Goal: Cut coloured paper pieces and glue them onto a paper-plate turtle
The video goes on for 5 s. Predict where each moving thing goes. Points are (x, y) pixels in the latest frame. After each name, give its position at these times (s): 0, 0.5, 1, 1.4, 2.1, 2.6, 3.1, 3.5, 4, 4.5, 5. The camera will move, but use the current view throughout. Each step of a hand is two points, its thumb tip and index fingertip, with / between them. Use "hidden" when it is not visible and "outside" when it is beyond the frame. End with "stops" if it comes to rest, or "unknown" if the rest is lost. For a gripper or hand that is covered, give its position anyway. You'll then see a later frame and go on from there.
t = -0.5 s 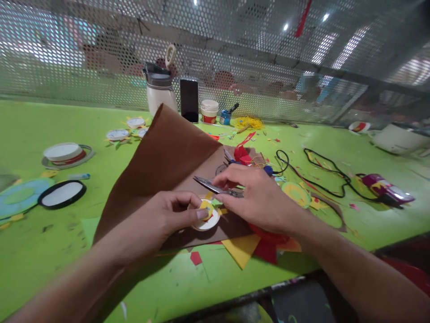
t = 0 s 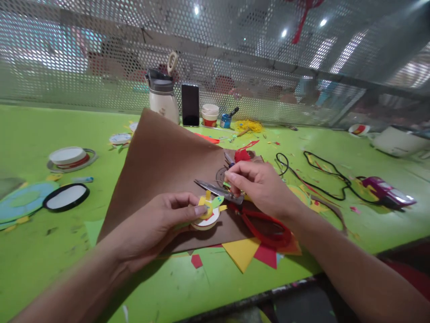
white paper turtle with yellow shell and green head: (208, 212) (208, 212) (209, 215) (208, 216) (208, 216) (207, 213) (209, 218) (210, 218) (210, 221) (214, 225) (211, 222)
left hand: (209, 210)/(207, 213) (209, 210)/(208, 213) (213, 216)/(208, 220) (215, 217)/(213, 219) (214, 215)/(209, 220) (212, 212)/(209, 216) (216, 221)/(213, 223) (216, 219)/(213, 223) (215, 222)/(215, 224) (218, 231)/(213, 233) (216, 222)/(210, 226)
right hand: (227, 176)/(230, 190) (221, 178)/(224, 180) (226, 181)/(222, 169) (218, 199)/(211, 178) (232, 173)/(230, 163) (224, 182)/(221, 172) (213, 196)/(208, 185) (217, 186)/(212, 179) (209, 198)/(204, 179) (210, 202)/(205, 181) (228, 171)/(219, 169)

